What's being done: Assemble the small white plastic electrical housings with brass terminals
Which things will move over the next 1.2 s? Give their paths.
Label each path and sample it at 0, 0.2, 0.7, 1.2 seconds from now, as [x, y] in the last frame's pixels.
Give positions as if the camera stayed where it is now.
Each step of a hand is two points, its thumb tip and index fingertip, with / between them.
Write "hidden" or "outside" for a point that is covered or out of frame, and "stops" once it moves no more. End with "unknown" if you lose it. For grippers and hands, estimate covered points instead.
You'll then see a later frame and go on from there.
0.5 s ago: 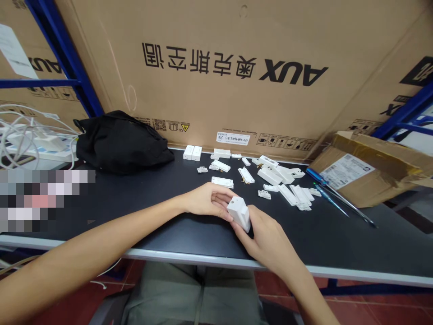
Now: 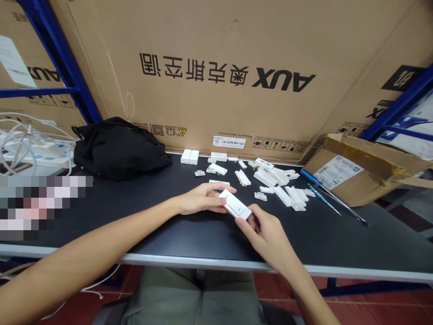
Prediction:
assembled white housing with green mark: [235, 205] [234, 207] [233, 203] [211, 165]
left hand: [229, 202]/[236, 194] [226, 203]/[233, 194] [223, 197]/[233, 187] [204, 155]/[210, 161]
right hand: [236, 217]/[246, 225] [242, 212]/[251, 229] [240, 209]/[247, 225] [215, 169]/[216, 166]

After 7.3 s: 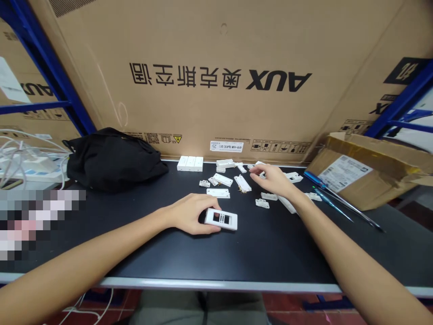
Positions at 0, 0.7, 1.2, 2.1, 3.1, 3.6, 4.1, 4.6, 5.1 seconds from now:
small white rectangular insert: hidden hidden hidden [235, 179] [218, 194] [233, 208] [238, 216] [236, 207] [220, 215]
left hand: [217, 227]/[217, 214] [209, 231]/[216, 217] [204, 231]/[214, 219] [219, 222]/[222, 202] [220, 202]/[219, 193] [212, 234]/[216, 215] [213, 230]/[221, 217] [210, 228]/[216, 207] [209, 228]/[216, 207]
right hand: [250, 175]/[247, 175] [223, 175]/[224, 172] [244, 171]/[246, 166] [236, 179]/[229, 174] [222, 199]/[219, 194] [237, 214]/[231, 207] [242, 214]/[229, 216] [240, 209]/[237, 209] [229, 217]/[225, 218]

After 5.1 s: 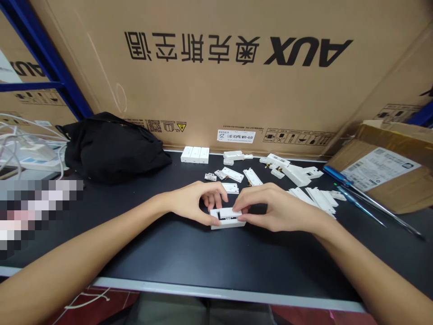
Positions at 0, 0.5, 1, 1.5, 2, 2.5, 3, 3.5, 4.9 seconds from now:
white housing with rectangular openings: [227, 221] [229, 221] [229, 222] [231, 222] [233, 207] [237, 195] [232, 188] [232, 185] [214, 175]
small white rectangular insert: [230, 213] [230, 215] [230, 216] [231, 216] [234, 205] [237, 196] [232, 194] [233, 191] [214, 175]
left hand: [217, 227]/[225, 204] [219, 226]/[224, 217] [219, 227]/[222, 220] [218, 237]/[223, 221] [220, 216]/[222, 213] [229, 206]/[226, 202] [231, 199]/[232, 185] [232, 195]/[231, 183] [217, 178]/[206, 169]
right hand: [241, 216]/[236, 217] [239, 218]/[237, 224] [239, 218]/[238, 224] [236, 227]/[230, 222] [234, 213]/[235, 209] [234, 203]/[236, 195] [233, 200]/[233, 190] [233, 196]/[230, 184] [271, 173]/[264, 174]

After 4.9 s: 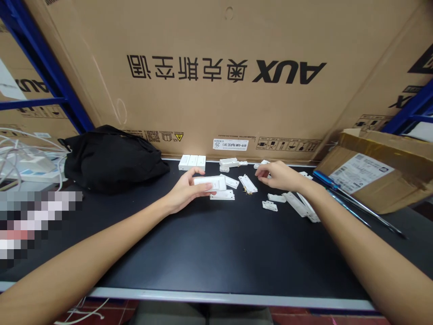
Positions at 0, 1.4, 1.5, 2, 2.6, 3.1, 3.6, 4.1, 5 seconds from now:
white housing with rectangular openings: [210, 183] [215, 189] [217, 191] [221, 189] [213, 200] [210, 201] stops
small white rectangular insert: [209, 183] [214, 189] [216, 190] [220, 188] [213, 199] [210, 200] stops
left hand: [212, 186]/[202, 177] [221, 197]/[223, 178] [222, 197]/[225, 178] [227, 196]/[225, 176] [224, 202]/[224, 185] [217, 193]/[217, 186] [216, 193]/[217, 184] [215, 197]/[216, 184] [221, 189]/[217, 184]
right hand: [263, 179]/[257, 180] [264, 187]/[257, 182] [263, 186]/[258, 181] [231, 182]/[240, 181] [225, 190]/[231, 190] [223, 190]/[230, 191] [218, 192]/[230, 196] [220, 196]/[226, 204] [237, 185]/[242, 194]

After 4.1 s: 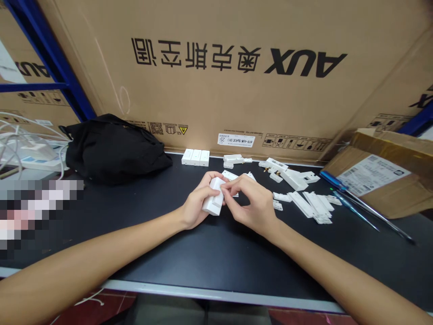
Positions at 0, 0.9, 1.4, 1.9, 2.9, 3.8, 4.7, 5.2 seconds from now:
small white rectangular insert: [214, 196] [214, 194] [213, 198] [212, 192] [212, 195] [211, 200] [210, 202] [209, 203]
left hand: [221, 192]/[222, 179] [228, 185]/[223, 180] [224, 191]/[223, 184] [223, 185]/[219, 179] [226, 187]/[220, 179] [220, 192]/[224, 181] [212, 203]/[227, 188] [215, 200]/[227, 190]
right hand: [226, 192]/[232, 201] [245, 182]/[249, 191] [275, 177]/[282, 183] [163, 235]/[164, 233] [143, 247]/[148, 251] [273, 178]/[275, 177] [267, 179]/[263, 176] [265, 179]/[262, 177]

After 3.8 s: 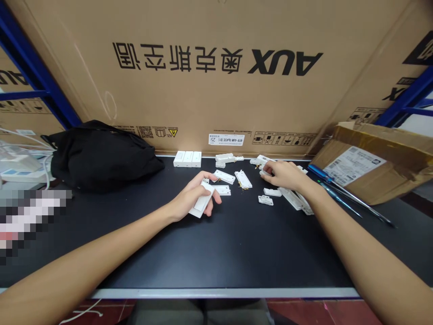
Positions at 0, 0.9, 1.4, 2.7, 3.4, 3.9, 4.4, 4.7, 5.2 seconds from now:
white housing with rectangular openings: [202, 200] [200, 202] [199, 204] [201, 206] [204, 208] [195, 169] [227, 185] [260, 156] [275, 158]
flat white plate with corner holes: [221, 190] [221, 190] [221, 190] [221, 190] [221, 190] [221, 190] [219, 192] [219, 192] [218, 212]
left hand: [210, 192]/[215, 181] [203, 203]/[216, 187] [205, 200]/[217, 189] [206, 207]/[220, 195] [218, 205]/[214, 198] [194, 164]/[187, 166] [219, 195]/[215, 187] [213, 202]/[212, 199] [215, 207]/[215, 210]
right hand: [263, 174]/[265, 173] [257, 175]/[253, 173] [255, 176]/[252, 174] [255, 179]/[253, 177] [255, 180]/[254, 179] [253, 177]/[252, 174] [228, 195]/[234, 192] [255, 160]/[259, 158] [265, 160]/[272, 156]

